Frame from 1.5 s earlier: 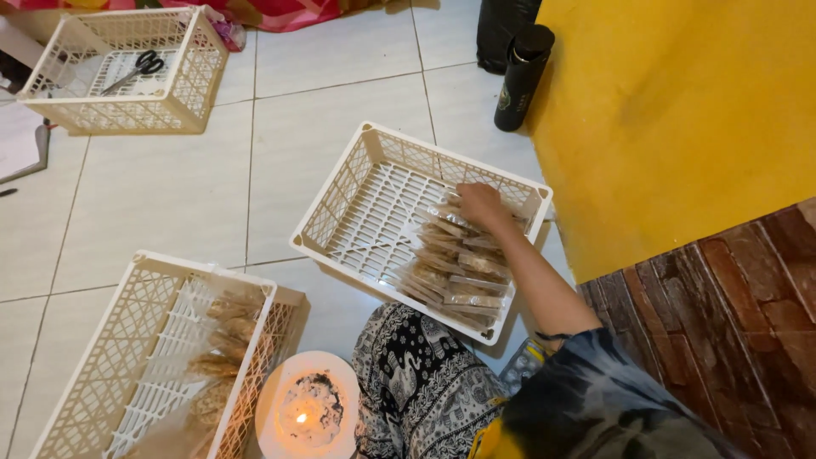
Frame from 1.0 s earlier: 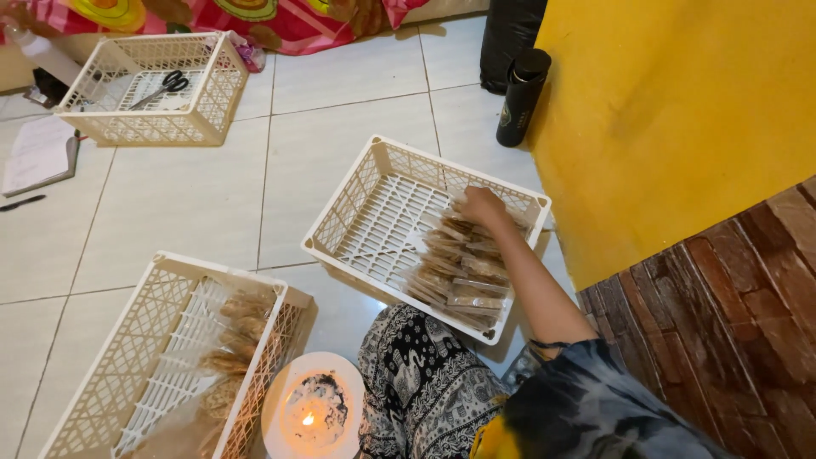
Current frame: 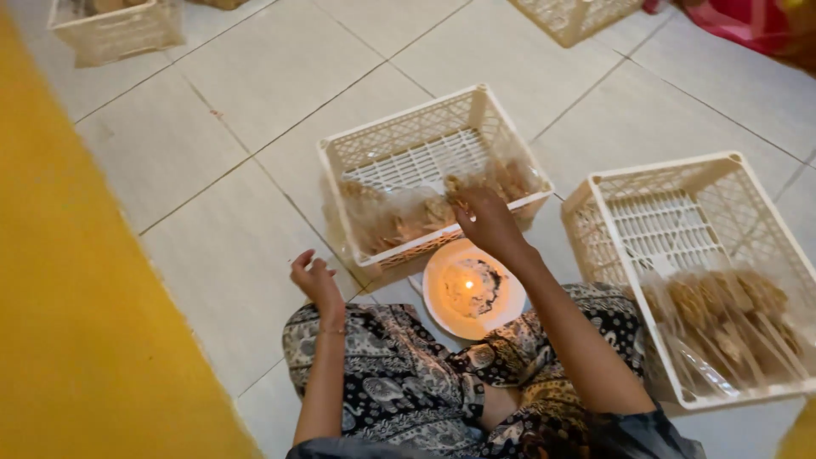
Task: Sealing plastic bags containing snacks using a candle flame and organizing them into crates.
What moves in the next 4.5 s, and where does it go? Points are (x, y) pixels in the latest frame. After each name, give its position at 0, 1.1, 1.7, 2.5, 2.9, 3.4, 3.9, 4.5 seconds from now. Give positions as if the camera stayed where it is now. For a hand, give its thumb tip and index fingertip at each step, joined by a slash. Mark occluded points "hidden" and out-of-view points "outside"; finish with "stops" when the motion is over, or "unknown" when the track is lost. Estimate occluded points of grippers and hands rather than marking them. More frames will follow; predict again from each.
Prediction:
clear plastic snack bag: (347, 210) (345, 254) (305, 270) (455, 330) (454, 335) (450, 335) stops
left hand: (319, 262)/(311, 254) (326, 286)/(324, 277) (291, 305)/(257, 299) (460, 330)/(452, 321) (456, 338)/(450, 327) (452, 335)/(443, 327) (439, 316)/(439, 313) (431, 317)/(428, 303)
right hand: (454, 212)/(452, 201) (309, 247)/(322, 232) (331, 245)/(317, 227) (471, 293)/(466, 267) (498, 272)/(495, 271) (488, 319)/(479, 294) (464, 313)/(461, 309) (470, 308)/(465, 298)

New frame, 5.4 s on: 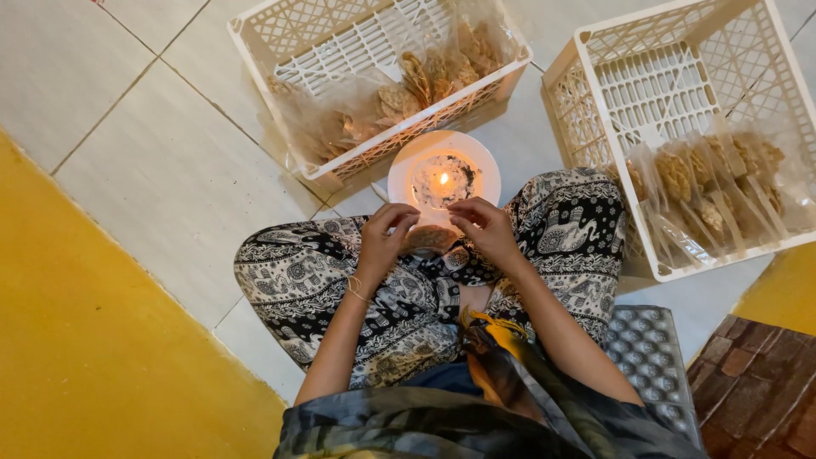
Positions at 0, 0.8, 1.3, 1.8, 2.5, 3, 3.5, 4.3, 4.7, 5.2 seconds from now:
left hand: (415, 216)/(417, 214) (430, 222)/(425, 218) (418, 213)/(430, 214) (433, 225)/(431, 209) (431, 228)/(434, 212) (438, 229)/(437, 210) (434, 227)/(428, 202) (433, 228)/(428, 204) (436, 233)/(435, 208) (438, 231)/(439, 208)
right hand: (451, 219)/(449, 207) (457, 211)/(458, 196) (438, 211)/(440, 201) (448, 206)/(447, 208) (452, 219)/(445, 213) (445, 228)/(442, 221) (450, 233)/(443, 226) (464, 196)/(453, 189) (450, 220)/(449, 208) (453, 213)/(456, 215)

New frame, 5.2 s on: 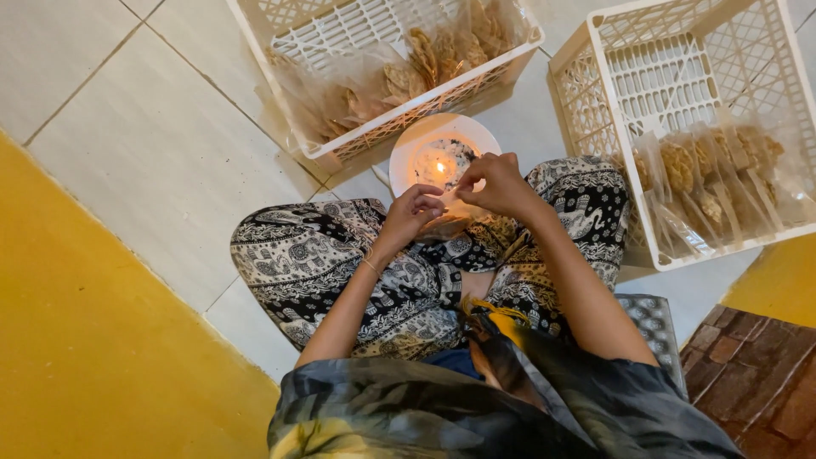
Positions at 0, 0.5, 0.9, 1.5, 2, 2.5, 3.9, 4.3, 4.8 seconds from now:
clear plastic snack bag: (447, 219) (441, 218) (438, 216) (434, 219) (432, 219) (428, 213) (432, 215) (434, 215) (450, 214)
left hand: (441, 213)/(443, 190) (436, 199)/(437, 191) (426, 191)/(430, 193) (408, 188)/(412, 186) (396, 190)/(387, 178) (400, 195)/(401, 183) (429, 202)/(425, 200) (428, 197)/(423, 199) (441, 198)/(436, 206)
right hand: (458, 195)/(462, 196) (512, 152)/(510, 158) (481, 206)/(475, 180) (447, 194)/(443, 190) (456, 186)/(450, 167) (446, 189)/(443, 174) (436, 200)/(434, 197) (441, 199)/(440, 192) (461, 196)/(455, 190)

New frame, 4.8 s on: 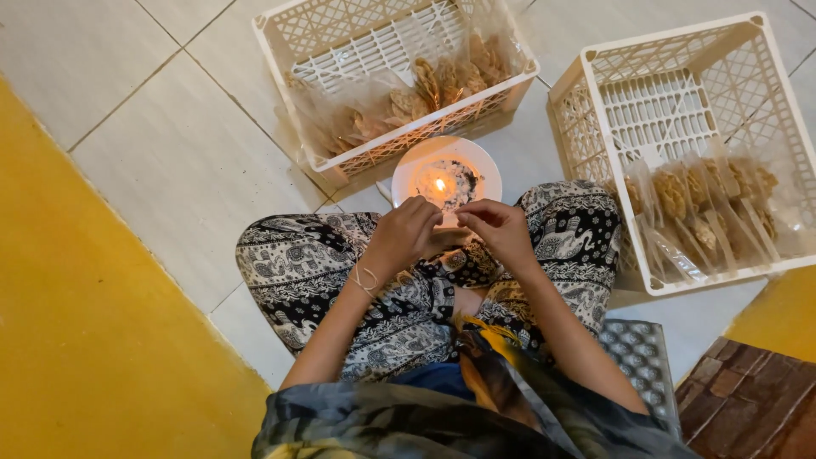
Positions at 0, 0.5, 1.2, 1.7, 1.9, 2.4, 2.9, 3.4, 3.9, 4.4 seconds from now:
clear plastic snack bag: (449, 233) (456, 236) (460, 245) (456, 242) (457, 242) (456, 236) stops
left hand: (440, 217)/(436, 225) (446, 223)/(445, 227) (451, 228)/(452, 233) (451, 224)/(453, 230) (449, 224)/(453, 232) (446, 224)/(446, 225) stops
right hand: (461, 216)/(455, 211) (467, 221)/(460, 211) (465, 223)/(462, 219) (471, 220)/(457, 220) (468, 224)/(460, 221) (465, 221)/(457, 215) (471, 212)/(460, 212) (479, 206)/(458, 207) (464, 217)/(454, 216) (474, 207)/(459, 218)

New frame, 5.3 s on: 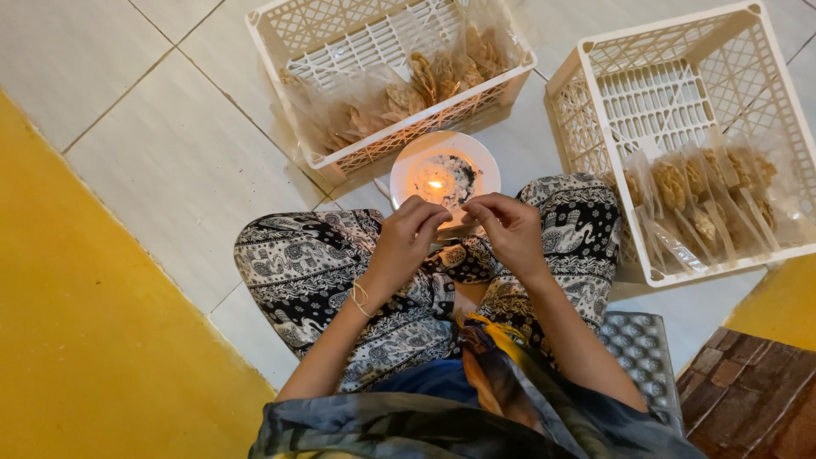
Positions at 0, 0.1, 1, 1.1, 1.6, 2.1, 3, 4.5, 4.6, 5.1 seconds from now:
clear plastic snack bag: (456, 227) (456, 227) (453, 229) (453, 229) (450, 231) (438, 234) (447, 240) (446, 236) (447, 236) (457, 244)
left hand: (445, 213)/(451, 217) (443, 213)/(448, 217) (426, 219)/(430, 223) (425, 220)/(428, 225) (415, 222)/(415, 231) (396, 222)/(395, 230) (441, 222)/(435, 225) (443, 224)/(433, 229) (444, 223)/(434, 230) (437, 232)/(442, 239)
right hand: (471, 203)/(460, 206) (472, 203)/(462, 205) (486, 195)/(474, 201) (488, 196)/(475, 201) (485, 197)/(473, 201) (468, 207)/(456, 210) (455, 218)/(443, 217) (453, 220)/(446, 218) (455, 219)/(447, 218) (476, 220)/(468, 222)

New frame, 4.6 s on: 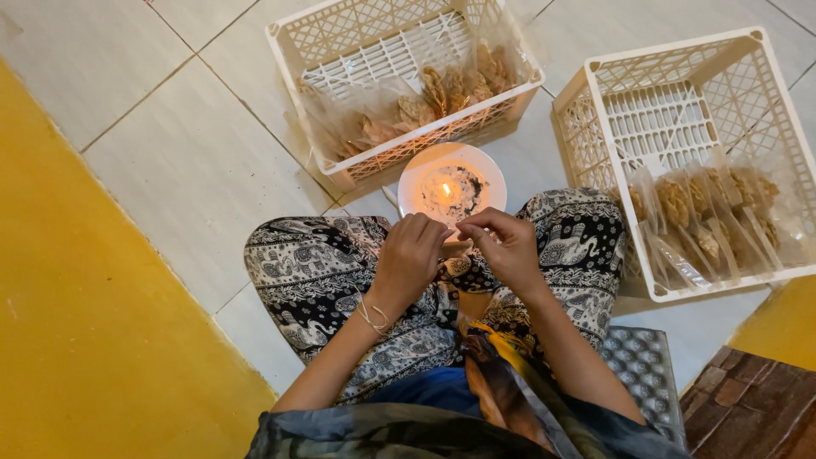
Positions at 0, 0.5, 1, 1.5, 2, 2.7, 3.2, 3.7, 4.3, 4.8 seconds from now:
clear plastic snack bag: (454, 242) (464, 251) (465, 244) (458, 245) (449, 243) (461, 248) (454, 252) (444, 258) (452, 254) (459, 252)
left hand: (452, 229)/(442, 236) (445, 238)/(449, 245) (435, 235)/(439, 246) (427, 236)/(417, 245) (438, 239)/(435, 225) (453, 234)/(453, 243) (453, 231)/(456, 244) (449, 231)/(453, 251) (446, 242)/(448, 245) (449, 241)/(452, 240)
right hand: (463, 226)/(455, 225) (483, 228)/(475, 230) (503, 220)/(495, 223) (497, 226)/(488, 229) (463, 234)/(455, 237) (479, 227)/(471, 227) (469, 243)/(464, 226) (468, 236)/(462, 230) (461, 244)/(455, 248) (470, 239)/(462, 241)

